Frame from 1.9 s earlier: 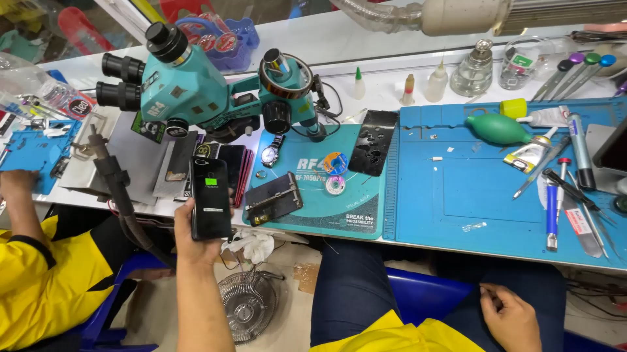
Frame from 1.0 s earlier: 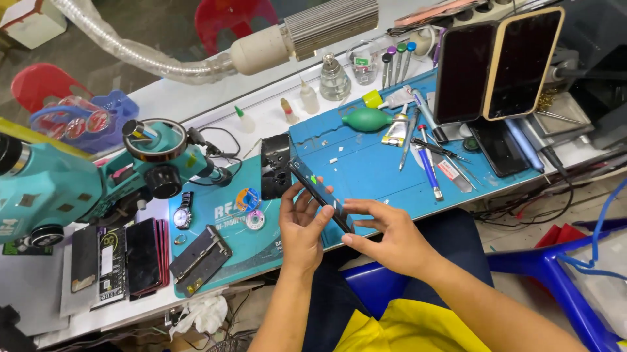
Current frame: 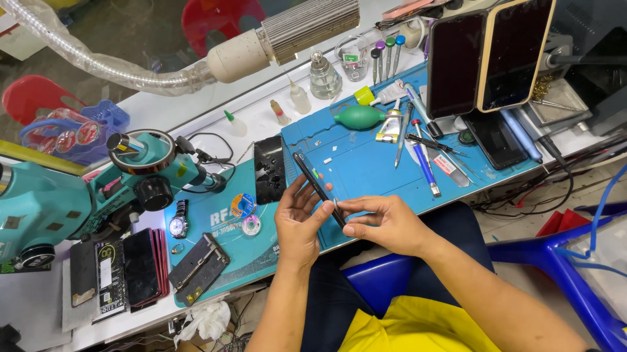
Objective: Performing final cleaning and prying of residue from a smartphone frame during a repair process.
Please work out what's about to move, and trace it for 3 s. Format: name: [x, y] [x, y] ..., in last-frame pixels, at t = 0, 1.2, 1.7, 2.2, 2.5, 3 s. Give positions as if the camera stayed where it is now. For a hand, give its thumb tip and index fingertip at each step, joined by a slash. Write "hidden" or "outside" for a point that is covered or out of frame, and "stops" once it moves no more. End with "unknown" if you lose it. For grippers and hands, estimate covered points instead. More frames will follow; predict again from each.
black smartphone body: [319, 191] [307, 187] [300, 190] [275, 200] [283, 198] [285, 201]
black phone back cover: [322, 190] [340, 169] [337, 170] [325, 145] [301, 152] [301, 152]
left hand: [333, 204]/[307, 175] [294, 194]/[298, 176] [285, 198]/[291, 181] [257, 206]/[274, 182] [262, 207]/[282, 184] [269, 208]/[284, 183]
right hand: [344, 231]/[337, 205] [369, 197]/[356, 191] [370, 192]/[361, 190] [354, 161]/[350, 158] [331, 156]/[330, 154] [330, 228]/[322, 212]

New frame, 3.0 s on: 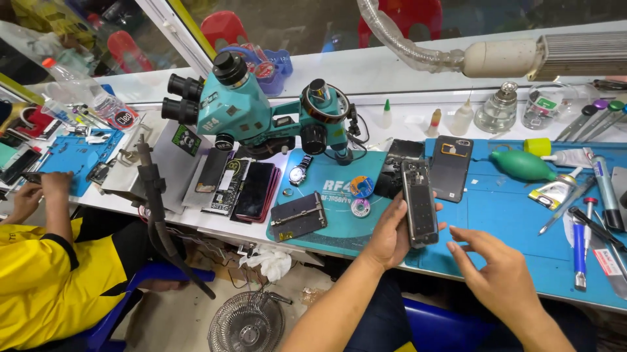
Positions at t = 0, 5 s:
black smartphone body: [419, 202] [456, 215]
left hand: [405, 201]/[424, 187] [475, 234]/[452, 190]

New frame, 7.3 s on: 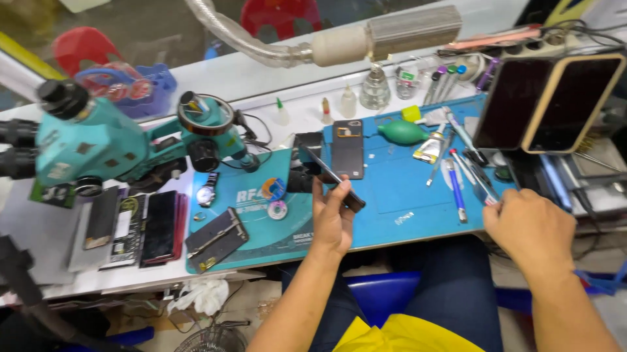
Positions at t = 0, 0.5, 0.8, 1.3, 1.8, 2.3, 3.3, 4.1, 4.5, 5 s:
black smartphone body: [333, 180] [347, 179] [351, 188] [357, 191] [360, 184] [352, 182] [354, 185] [331, 197] [333, 185] [363, 189]
thin metal pry blade with red label: [487, 194] [467, 178] [455, 197] [475, 207] [452, 207] [436, 212] [460, 218] [465, 230] [446, 216] [428, 203]
left hand: [347, 184]/[331, 177] [362, 188]/[346, 163] [365, 204]/[357, 161] [358, 210]/[376, 173] [388, 194]/[344, 169] [384, 190]/[330, 167] [333, 199]/[358, 161] [327, 197]/[333, 177] [335, 200]/[311, 175] [346, 201]/[328, 179]
right hand: [496, 205]/[508, 210] [451, 196]/[452, 193] [425, 216]/[433, 205] [433, 221]/[443, 207] [412, 213]/[422, 206] [395, 211]/[401, 213] [415, 210]/[427, 216] [434, 221]/[416, 222] [408, 217]/[392, 212] [427, 212]/[406, 209]

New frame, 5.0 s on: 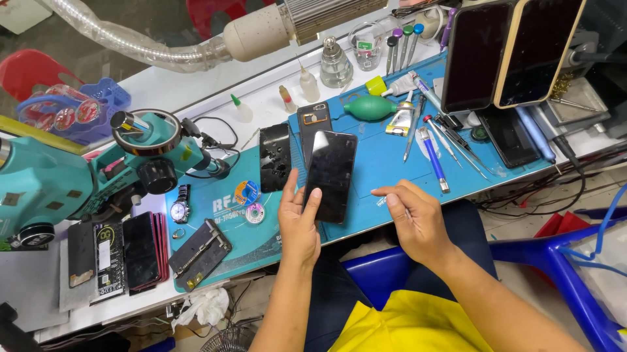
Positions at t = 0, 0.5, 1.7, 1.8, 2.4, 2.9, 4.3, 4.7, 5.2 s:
black smartphone body: [330, 177] [308, 175] [327, 191] [323, 189] [312, 179] [307, 177] [298, 183] [304, 185] [305, 183]
thin metal pry blade with red label: [397, 181] [382, 171] [381, 171] [381, 173] [398, 167] [389, 189] [349, 219] [374, 199] [369, 187]
left hand: [314, 193]/[293, 172] [281, 189]/[299, 174] [301, 203]/[320, 188] [298, 202]/[314, 185] [324, 185]/[312, 172] [331, 179]/[308, 178] [333, 176]/[298, 172] [328, 178]/[300, 173] [328, 180]/[300, 169]
right hand: [392, 193]/[372, 192] [380, 199]/[388, 169] [394, 158]/[397, 140] [399, 171]/[398, 161] [379, 185]/[383, 180] [362, 197]/[373, 190] [340, 198]/[341, 202] [346, 193]/[352, 197] [339, 186]/[346, 192]

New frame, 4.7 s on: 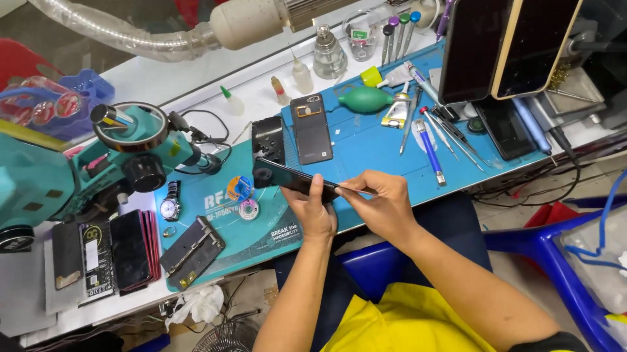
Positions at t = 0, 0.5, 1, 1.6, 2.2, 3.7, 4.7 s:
black smartphone body: [296, 180] [297, 178] [291, 175] [294, 170] [330, 175] [338, 167] [335, 175]
thin metal pry blade with red label: [367, 194] [362, 182] [337, 204] [342, 215] [419, 173] [365, 203] [389, 169]
left hand: [319, 173]/[291, 168] [320, 175]/[291, 164] [313, 177]/[296, 164] [295, 176]/[299, 165] [349, 176]/[328, 133] [350, 168]/[334, 147] [361, 176]/[318, 140]
right hand: [339, 188]/[344, 192] [331, 181]/[338, 187] [323, 188]/[328, 196] [324, 192]/[327, 197] [380, 158]/[386, 158] [353, 182]/[346, 177] [356, 167]/[369, 171]

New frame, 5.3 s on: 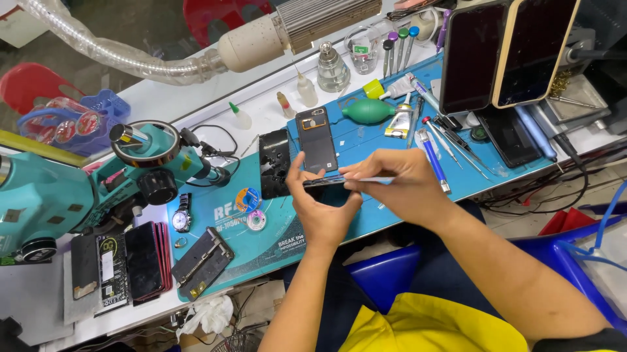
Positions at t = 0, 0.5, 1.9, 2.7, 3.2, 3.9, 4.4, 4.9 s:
black smartphone body: [328, 188] [305, 191] [303, 195] [306, 194] [304, 194] [303, 195] [304, 192] [295, 197]
thin metal pry blade with red label: [377, 180] [366, 182] [377, 195] [379, 196] [362, 218] [374, 186] [358, 205] [407, 200]
left hand: [355, 186]/[298, 154] [306, 182]/[247, 175] [300, 187]/[247, 173] [306, 186]/[255, 173] [304, 185]/[260, 177] [300, 187]/[265, 182] [304, 184]/[265, 181] [305, 188]/[262, 175]
right hand: [352, 178]/[361, 182] [335, 188]/[344, 185] [349, 199]/[356, 196] [353, 196]/[360, 199] [345, 197]/[355, 209] [352, 194]/[358, 195] [350, 189]/[363, 206] [361, 196]/[365, 195]

